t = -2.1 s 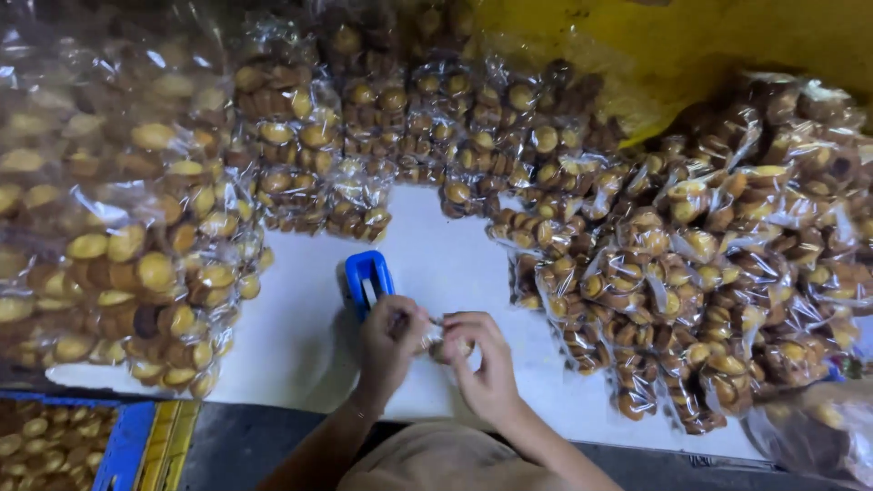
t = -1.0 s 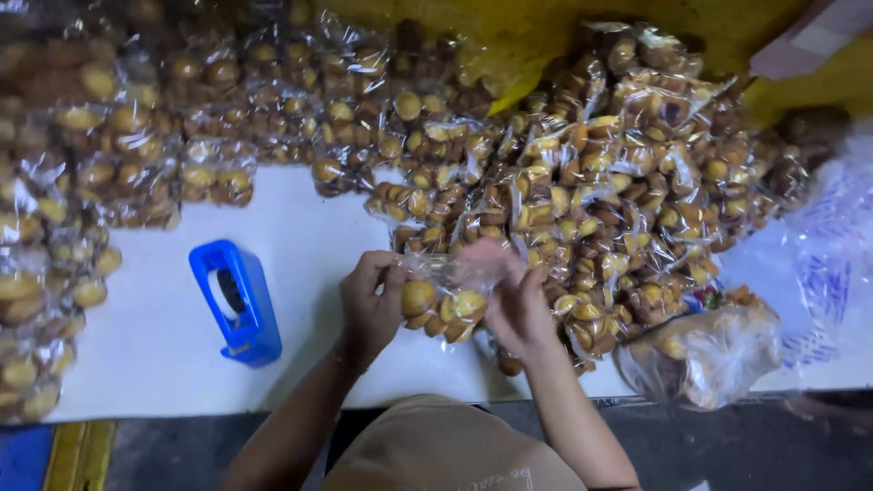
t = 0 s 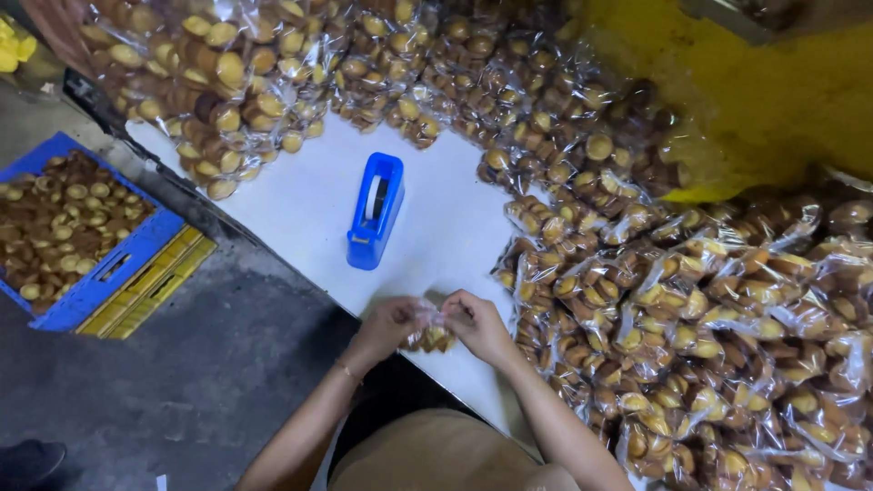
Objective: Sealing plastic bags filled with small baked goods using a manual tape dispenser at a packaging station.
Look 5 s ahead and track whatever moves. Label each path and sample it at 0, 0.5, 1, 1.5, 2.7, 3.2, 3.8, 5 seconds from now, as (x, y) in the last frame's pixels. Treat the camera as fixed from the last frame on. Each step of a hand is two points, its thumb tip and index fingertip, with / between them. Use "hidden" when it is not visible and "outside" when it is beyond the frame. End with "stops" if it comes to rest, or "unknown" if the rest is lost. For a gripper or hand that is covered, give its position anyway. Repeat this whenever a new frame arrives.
small clear bag of cookies: (428, 330) (407, 305) (351, 285) (410, 207) hidden hidden hidden hidden
small clear bag of cookies: hidden hidden hidden hidden (498, 284) (471, 363) (444, 354) (343, 274)
left hand: (430, 324)/(428, 309) (401, 285)/(386, 296) (340, 260)/(332, 257) (423, 185)/(414, 181) (485, 242)/(479, 203) (486, 341)/(479, 333) (442, 337)/(442, 338) (346, 264)/(333, 268)
right hand: (439, 318)/(440, 308) (408, 279)/(423, 289) (379, 256)/(385, 262) (423, 206)/(425, 208) (529, 290)/(534, 282) (484, 369)/(476, 369) (448, 325)/(454, 311) (380, 256)/(383, 263)

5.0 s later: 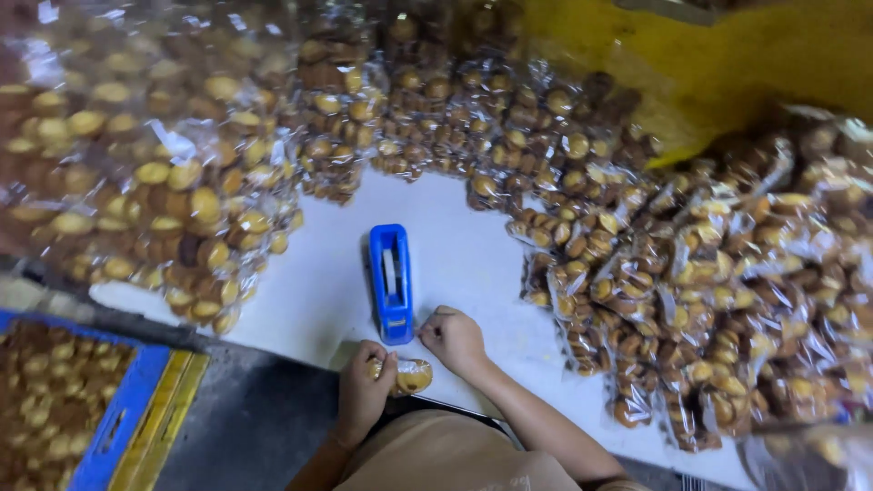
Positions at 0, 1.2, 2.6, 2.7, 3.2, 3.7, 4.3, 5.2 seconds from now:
small clear bag of cookies: (406, 374) (587, 273) hidden hidden hidden hidden hidden hidden
small clear bag of cookies: hidden (552, 132) (486, 364) (482, 363) (414, 394) (426, 340) (499, 287) (507, 286)
small clear bag of cookies: hidden hidden hidden hidden hidden hidden (492, 134) (548, 426)
left hand: (392, 354)/(382, 363) (549, 111)/(545, 121) (498, 370)/(487, 371) (496, 361)/(486, 368) (401, 380)/(391, 377) (410, 311)/(407, 298) (514, 134)/(500, 145) (527, 374)/(519, 398)
right hand: (420, 331)/(425, 336) (601, 299)/(601, 280) (507, 365)/(505, 364) (500, 358)/(499, 364) (379, 322)/(388, 327) (443, 323)/(435, 323) (494, 338)/(492, 339) (559, 400)/(550, 402)

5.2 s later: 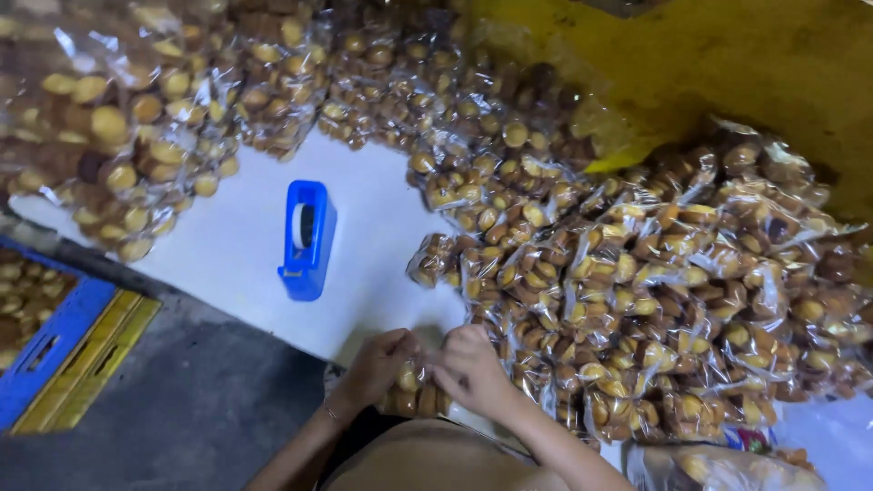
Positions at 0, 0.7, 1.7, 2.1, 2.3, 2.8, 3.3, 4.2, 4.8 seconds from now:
small clear bag of cookies: (415, 387) (392, 356) (299, 346) (324, 301) (363, 272) (377, 248) (387, 229) stops
small clear bag of cookies: hidden hidden hidden hidden hidden (412, 149) (413, 359) (413, 413) (391, 378)
left hand: (417, 340)/(404, 362) (387, 352)/(381, 330) (285, 324)/(277, 318) (303, 281)/(306, 282) (374, 240)/(362, 236) (423, 156)/(426, 158) (416, 306)/(416, 316) (429, 359)/(430, 363) (385, 364)/(387, 351)
right hand: (430, 364)/(422, 365) (387, 355)/(385, 344) (302, 294)/(314, 304) (327, 288)/(323, 278) (368, 263)/(371, 259) (397, 300)/(394, 299) (446, 342)/(446, 342) (434, 400)/(427, 398) (400, 329)/(399, 320)

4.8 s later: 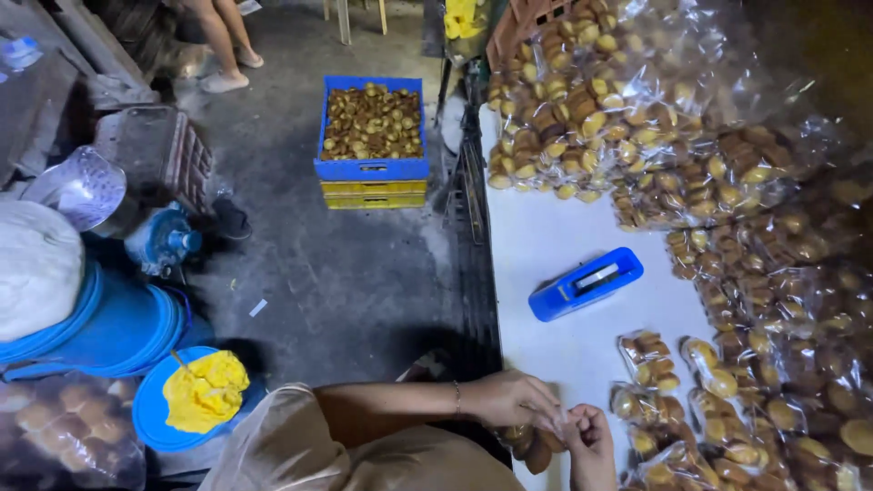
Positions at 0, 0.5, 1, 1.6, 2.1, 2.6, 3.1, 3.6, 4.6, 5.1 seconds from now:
small clear bag of cookies: (535, 439) (566, 430) (514, 411) (502, 342) (572, 341) (639, 407) (638, 398) stops
small clear bag of cookies: hidden hidden hidden hidden hidden (866, 282) outside (604, 463) (540, 426) (511, 390)
left hand: (551, 427)/(561, 423) (567, 419)/(564, 413) (539, 389)/(526, 380) (527, 313)/(521, 302) (602, 314)/(581, 313) (865, 283)/outside outside (686, 468)/(683, 447) (549, 430)/(550, 422) (528, 364)/(516, 361)
right hand: (565, 419)/(573, 414) (577, 425)/(581, 421) (552, 380)/(540, 388) (545, 303)/(548, 307) (598, 326)/(612, 324) (631, 381)/(642, 384) (615, 431)/(611, 426) (640, 466)/(649, 463) (557, 437)/(555, 426) (540, 357)/(559, 362)

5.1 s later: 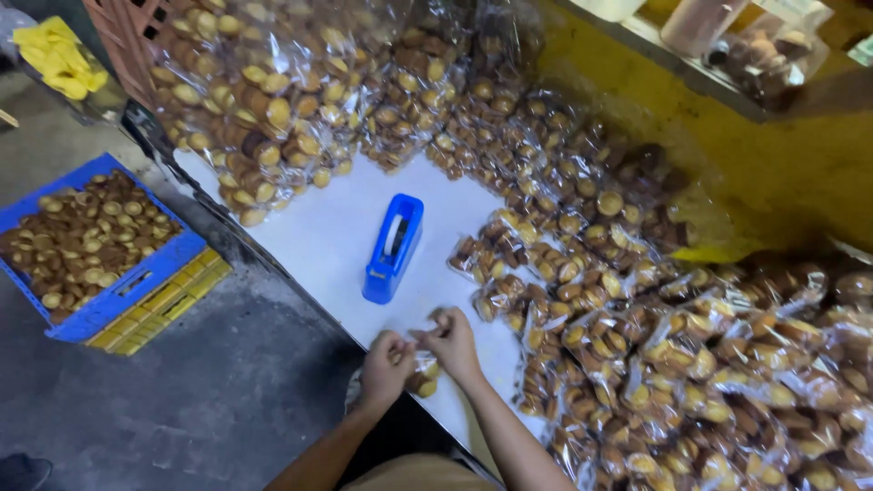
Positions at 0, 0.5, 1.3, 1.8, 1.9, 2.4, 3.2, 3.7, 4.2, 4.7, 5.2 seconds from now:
small clear bag of cookies: (421, 368) (375, 339) (517, 264) (504, 282) (499, 294) (499, 294) (499, 294) (499, 294) (499, 294) hidden hidden
small clear bag of cookies: hidden hidden hidden (519, 112) (508, 223) (458, 381) (454, 372) (395, 353) (376, 308) (466, 236) (503, 269)
left hand: (412, 345)/(401, 353) (368, 308)/(358, 295) (508, 104)/(517, 83) (507, 84)/(520, 93) (505, 183)/(506, 190) (474, 375)/(467, 362) (456, 373)/(442, 371) (388, 333)/(377, 343) (371, 285)/(370, 284) (479, 204)/(487, 201) (504, 87)/(500, 93)
right hand: (415, 332)/(431, 323) (397, 290)/(405, 299) (504, 261)/(511, 254) (494, 254)/(508, 241) (501, 260)/(547, 234) (471, 355)/(469, 353) (470, 372)/(468, 368) (392, 263)/(398, 277) (387, 291)/(385, 296) (461, 250)/(480, 245) (461, 299)/(456, 298)

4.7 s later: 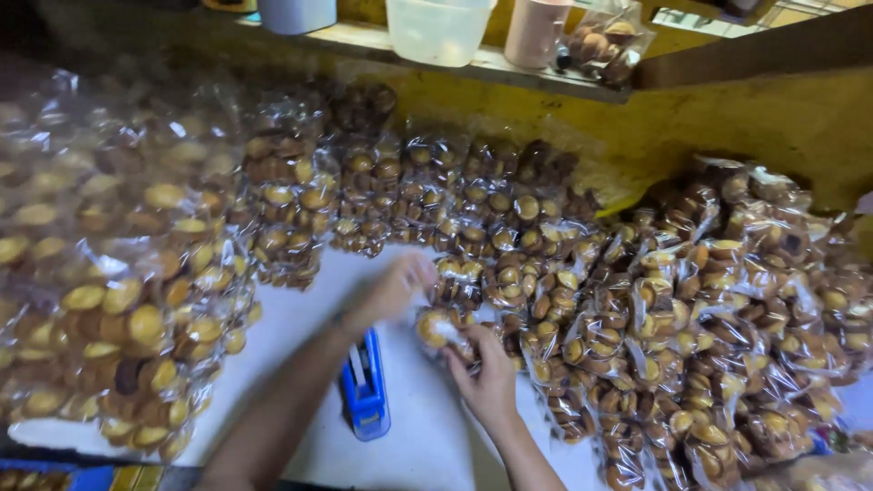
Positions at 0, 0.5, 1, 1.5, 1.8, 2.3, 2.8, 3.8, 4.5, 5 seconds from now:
small clear bag of cookies: (445, 334) (490, 338) hidden hidden hidden hidden hidden hidden hidden hidden
small clear bag of cookies: hidden (413, 174) (497, 457) (539, 476) (510, 456) (488, 441) (414, 475) (472, 359) hidden hidden
small clear bag of cookies: hidden hidden hidden hidden hidden hidden hidden hidden (497, 384) (521, 485)
left hand: (426, 281)/(431, 275) (388, 161)/(386, 168) (492, 415)/(486, 423) (541, 462)/(544, 455) (509, 433)/(496, 427) (489, 439)/(481, 449) (391, 455)/(387, 473) (454, 306)/(466, 304) (480, 331)/(478, 338) (526, 465)/(521, 466)
right hand: (447, 350)/(461, 334) (471, 393)/(465, 394) (513, 446)/(503, 449) (530, 426)/(509, 378) (515, 447)/(503, 416) (496, 435)/(500, 437) (353, 401)/(360, 402) (468, 367)/(482, 353) (501, 383)/(490, 361) (518, 453)/(512, 451)

